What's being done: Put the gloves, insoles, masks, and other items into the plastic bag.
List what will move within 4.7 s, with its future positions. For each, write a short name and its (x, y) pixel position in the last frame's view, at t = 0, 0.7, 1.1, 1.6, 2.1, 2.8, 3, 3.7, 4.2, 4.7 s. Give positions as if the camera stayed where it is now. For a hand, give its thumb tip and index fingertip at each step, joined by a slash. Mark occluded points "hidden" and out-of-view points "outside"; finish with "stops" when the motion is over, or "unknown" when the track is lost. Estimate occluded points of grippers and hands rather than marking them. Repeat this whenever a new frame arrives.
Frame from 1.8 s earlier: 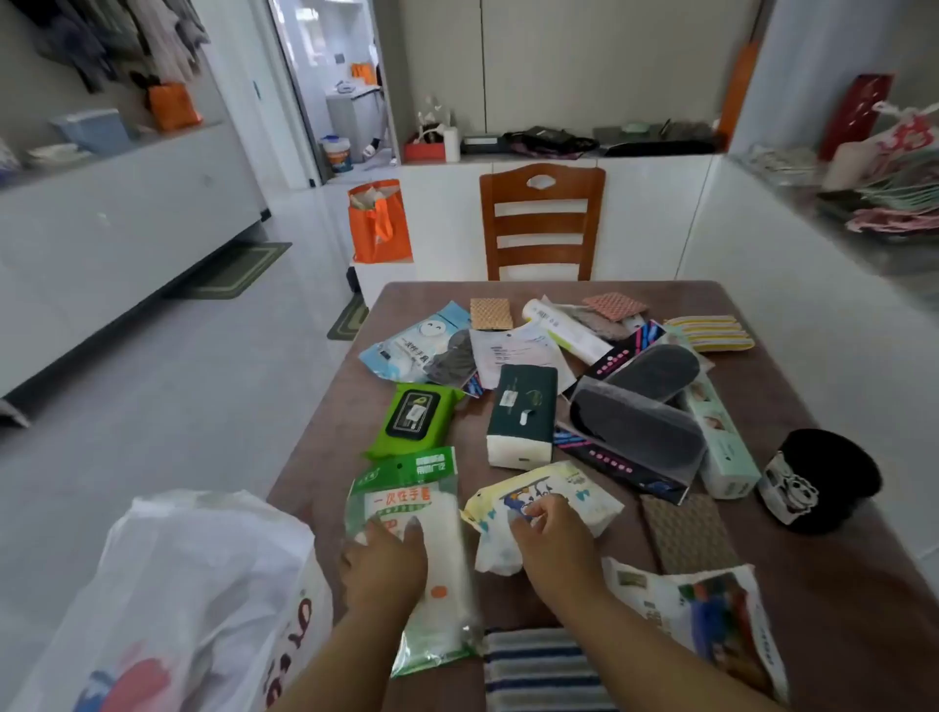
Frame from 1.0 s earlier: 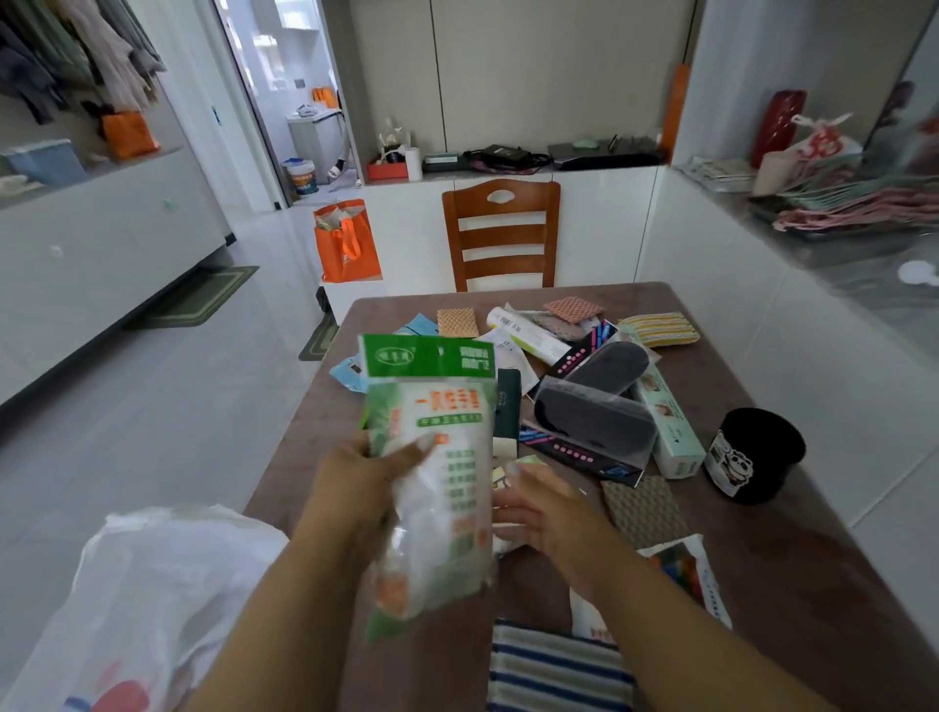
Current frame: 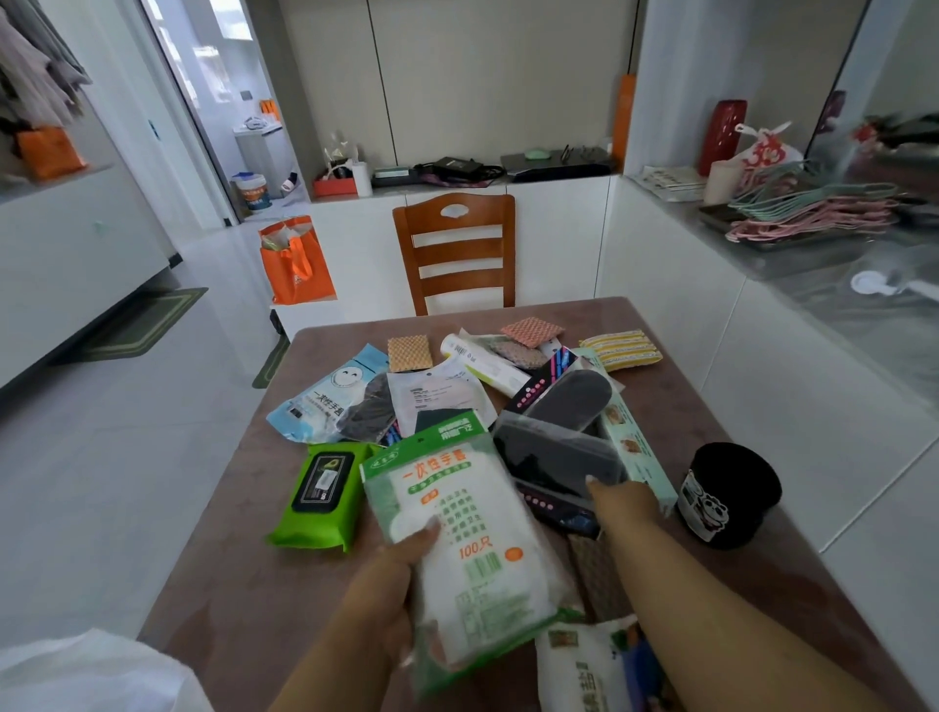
green and white disposable glove pack: (465, 540) (425, 517) (406, 490) (382, 459) (383, 440) (475, 479) (471, 477) (475, 483) (469, 483) (490, 350)
packaged dark eye mask: (555, 467) (485, 554) (478, 530) (453, 493) (491, 442) (536, 381) (529, 385) (531, 389) hidden hidden
packaged dark eye mask: (565, 395) (565, 395) (565, 395) (565, 379) (459, 471) (478, 403) (471, 404) (475, 409) (474, 440) hidden
packaged grey eye mask: (370, 411) (370, 411) (370, 411) (370, 411) (370, 411) (384, 418) (386, 423) (384, 413) hidden hidden
white printed mask packet: (440, 395) (440, 395) (440, 395) (440, 395) (440, 395) (440, 395) (440, 395) (412, 376) (453, 346) (474, 432)
left hand: (453, 530)/(463, 524) (454, 536)/(458, 536) (469, 528)/(472, 521) (441, 481)/(449, 481) (438, 450)/(458, 469) (377, 374)/(366, 399) (400, 366)/(369, 393) (402, 382)/(388, 389) (403, 356)/(423, 348) (431, 383)/(436, 401)
right hand: (586, 477)/(614, 504) (490, 534)/(498, 576) (509, 475)/(507, 482) (591, 385)/(592, 391) (484, 458)/(503, 463) (487, 399)/(489, 406) (484, 402)/(484, 406) (485, 408)/(484, 414) (538, 367)/(496, 376) (484, 414)/(484, 412)

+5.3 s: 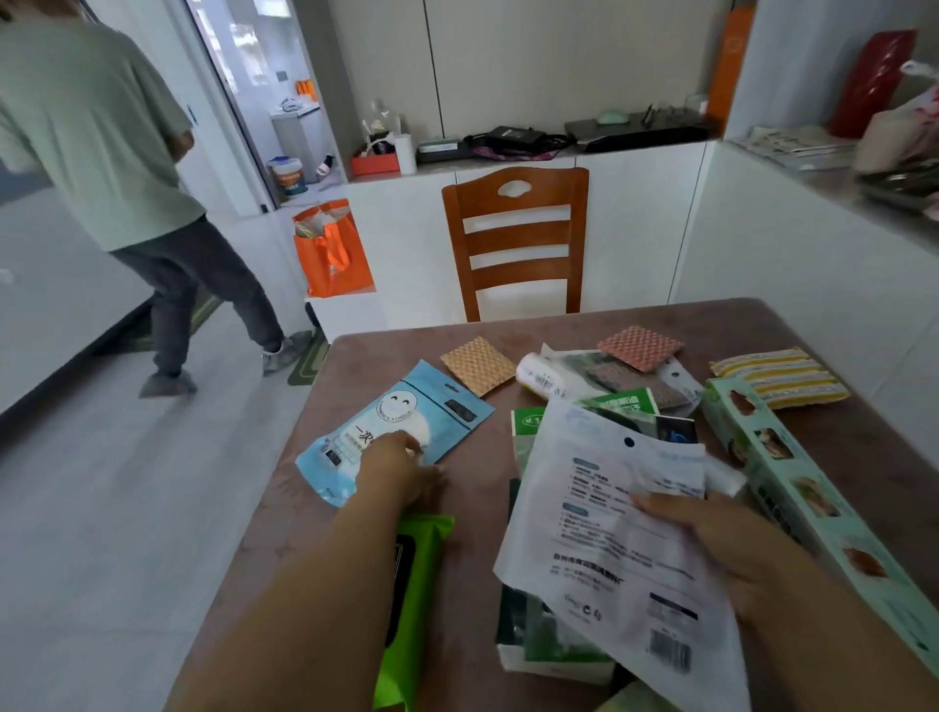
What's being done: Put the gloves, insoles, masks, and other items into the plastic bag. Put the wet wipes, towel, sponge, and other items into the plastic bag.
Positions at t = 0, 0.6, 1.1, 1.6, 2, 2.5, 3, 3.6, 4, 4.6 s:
green and white disposable glove pack: (609, 404) (618, 406) (675, 411) (766, 418) outside hidden outside hidden hidden hidden
white printed mask packet: (624, 543) (621, 550) (698, 591) (605, 518) hidden hidden hidden hidden hidden hidden
blue disposable glove pack: (392, 432) (395, 431) (648, 508) (712, 692) hidden hidden hidden hidden hidden hidden
yellow and white wipes pack: (638, 700) (638, 700) (638, 700) (638, 700) (638, 700) (638, 700) (638, 700) (638, 700) (638, 700) outside
left hand: (446, 468)/(416, 447) (405, 449)/(404, 437) (622, 452)/(628, 453) (464, 544)/(508, 579) outside unknown
right hand: (623, 503)/(612, 496) (629, 505)/(616, 493) (738, 437)/(645, 451) (729, 546)/(691, 518) outside unknown

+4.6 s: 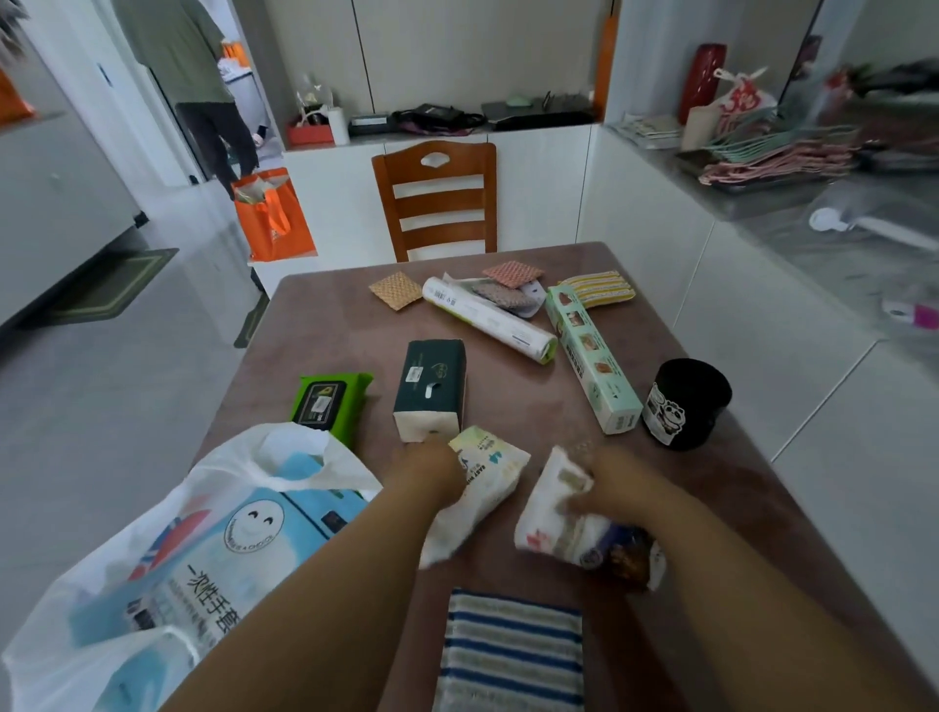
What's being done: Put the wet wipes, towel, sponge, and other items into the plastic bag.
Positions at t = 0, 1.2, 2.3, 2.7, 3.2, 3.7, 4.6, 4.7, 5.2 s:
white plastic bag: (183, 573) (196, 637) outside (111, 640) stops
yellow and white wipes pack: (477, 487) (355, 644) (236, 546) (203, 520) stops
salt bag with colourful picture: (587, 521) (415, 618) (217, 566) stops
bright green wet wipes pack: (329, 405) (329, 405) (329, 405) (329, 405) (315, 412) (339, 299) (460, 431) (460, 438) (466, 462)
blue striped sponge cloth: (511, 656) (511, 656) (511, 656) hidden hidden hidden (508, 676) (508, 678) (574, 489)
brown woven sponge: (589, 482) (589, 482) (589, 482) (589, 482) (589, 482) (589, 482) (589, 482) (589, 482) (610, 536)
left hand: (456, 458)/(432, 447) (202, 504)/(236, 534) outside/(85, 539) (153, 258)/(194, 332) (314, 394)/(313, 415) (350, 281)/(355, 287) (469, 402)/(470, 404) (469, 409)/(469, 411) (474, 434)/(473, 442)
right hand: (557, 511)/(569, 489) (374, 570)/(362, 589) (276, 372)/(271, 440) (332, 313)/(328, 353) (324, 386)/(327, 406) (412, 283)/(394, 312) (502, 655)/(510, 610) (498, 657)/(510, 614) (556, 490)/(597, 460)

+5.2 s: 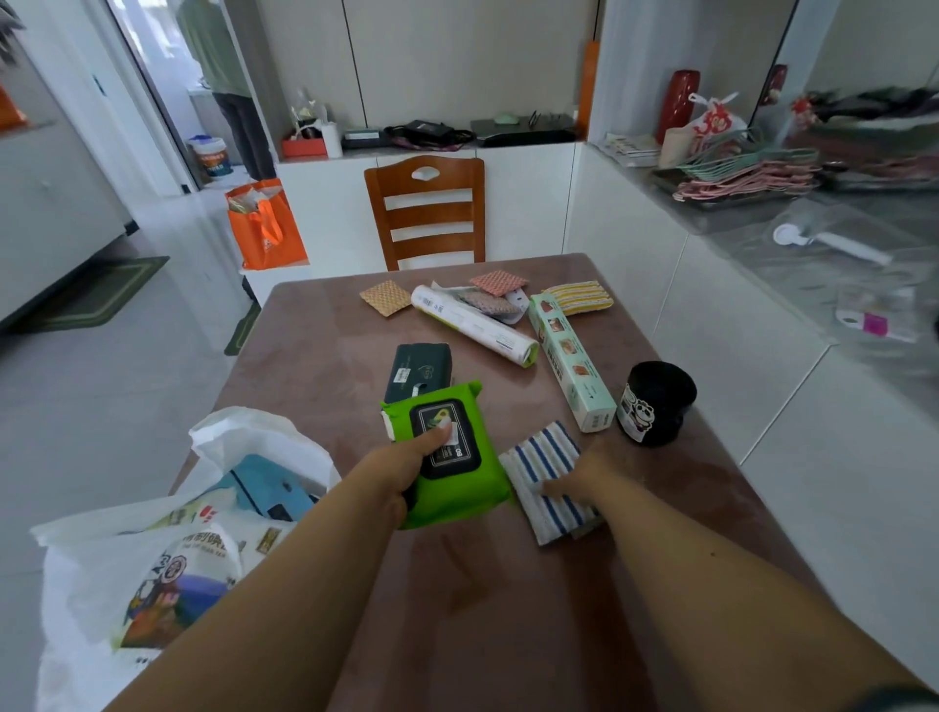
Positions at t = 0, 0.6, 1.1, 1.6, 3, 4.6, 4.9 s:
white plastic bag: (176, 558) (176, 558) (176, 558) outside outside hidden hidden
bright green wet wipes pack: (448, 454) (437, 521) (240, 644) (232, 579) (197, 539) hidden hidden
blue striped sponge cloth: (550, 482) (446, 434) (220, 553) (227, 507) (159, 588) hidden hidden
brown woven sponge: (584, 526) (476, 495) (317, 576) (280, 530) (252, 582) hidden hidden
left hand: (455, 428)/(456, 437) (397, 425)/(439, 444) (126, 447)/(186, 489) (157, 472)/(170, 536) (75, 397)/(160, 472) (393, 286)/(370, 299) (398, 288)/(376, 299)
right hand: (533, 482)/(573, 456) (459, 438)/(442, 434) (284, 517)/(262, 533) (253, 499)/(248, 525) (244, 398)/(236, 416) (498, 280)/(517, 287) (493, 277)/(517, 272)

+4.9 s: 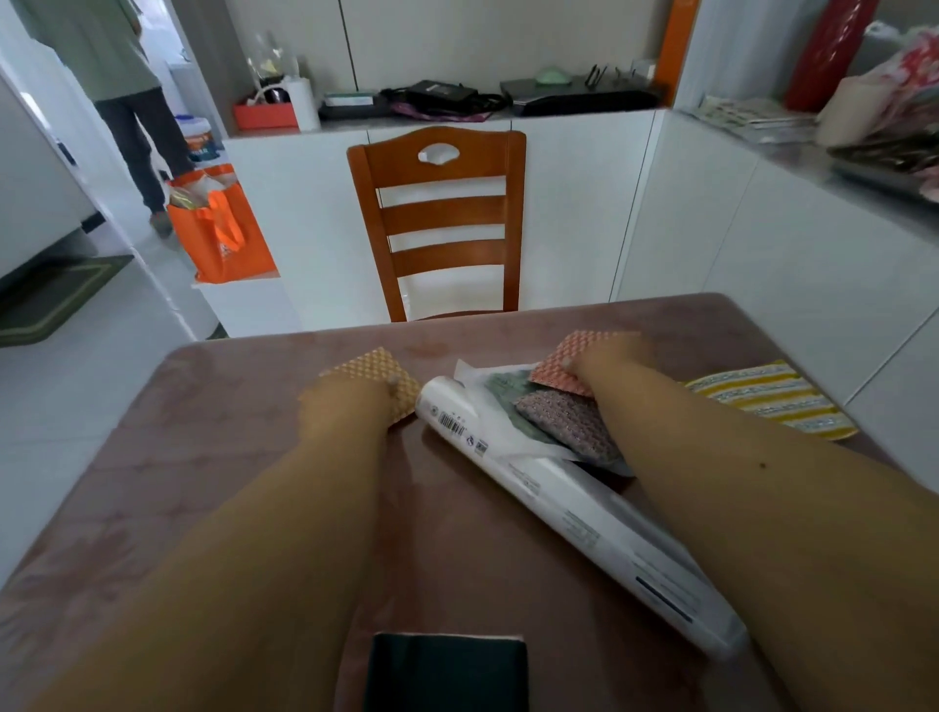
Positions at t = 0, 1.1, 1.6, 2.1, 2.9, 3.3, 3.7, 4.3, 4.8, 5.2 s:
red woven sponge: (572, 360) (489, 359) (495, 418) (499, 398) (553, 408) (554, 417) (555, 429) hidden hidden hidden
mauve speckled sponge: (566, 423) (566, 307) (498, 354) (495, 325) (553, 328) (546, 335) (536, 343) hidden hidden hidden
white packet with green contents: (506, 404) (506, 404) (560, 431) (555, 372) (610, 405) (607, 432) (604, 470) hidden hidden hidden
yellow striped sponge cloth: (775, 401) (775, 401) (775, 401) (775, 401) hidden hidden (653, 298) hidden hidden hidden
left hand: (390, 375)/(346, 390) (446, 310)/(473, 343) (476, 341)/(480, 355) (465, 317)/(478, 324) (526, 316)/(508, 333) unknown
right hand: (578, 352)/(623, 339) (576, 266)/(556, 301) (575, 411)/(627, 397) (607, 312)/(598, 316) unknown

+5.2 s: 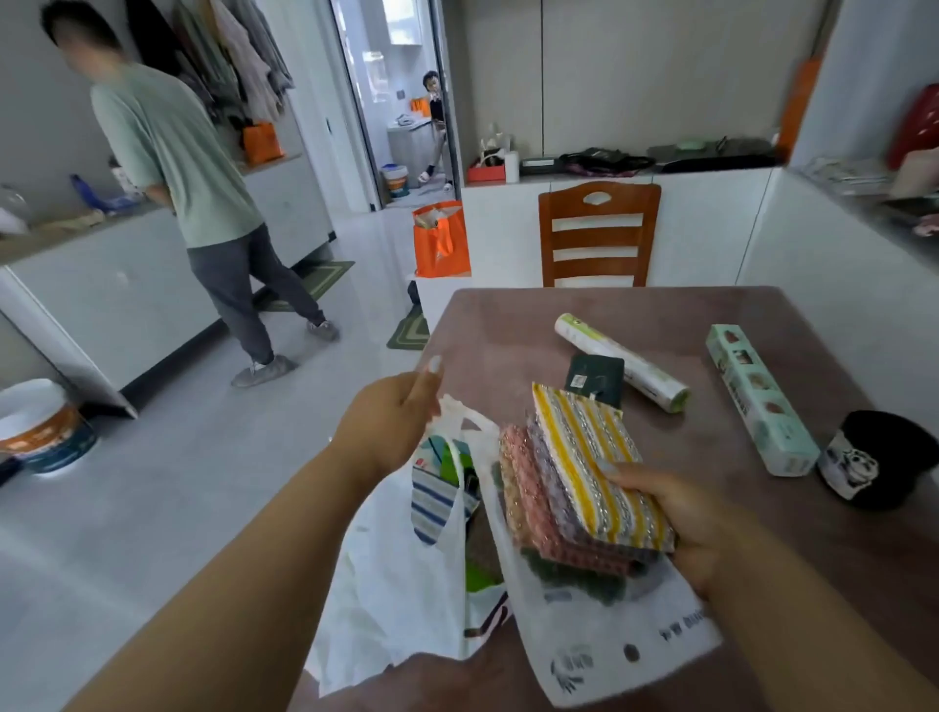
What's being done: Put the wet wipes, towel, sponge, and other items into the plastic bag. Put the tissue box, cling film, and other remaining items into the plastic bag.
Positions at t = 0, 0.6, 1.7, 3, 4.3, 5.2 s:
white plastic bag: (403, 558) (387, 579) (414, 548) (444, 430) stops
red woven sponge: (543, 517) (467, 513) hidden hidden hidden hidden
mauve speckled sponge: (555, 492) (482, 497) hidden hidden hidden hidden
white packet with green contents: (594, 609) (501, 587) (426, 490) hidden hidden hidden
yellow striped sponge cloth: (599, 467) (503, 464) (488, 392) stops
dark green tissue pack: (594, 382) (594, 382) (594, 382) (594, 382) (726, 333) (639, 388)
black roll with panda label: (877, 460) (877, 460) (877, 460) (877, 460) (828, 398) (704, 398)
left hand: (432, 356)/(441, 415) (385, 389)/(367, 473) (336, 322)/(349, 400) (665, 215)/(613, 287) (724, 329)/(683, 337) (635, 381)/(625, 401)
right hand: (582, 486)/(557, 480) (491, 468)/(488, 474) (467, 376)/(472, 352) (664, 271)/(656, 272) (830, 350)/(882, 338) (690, 352)/(710, 350)

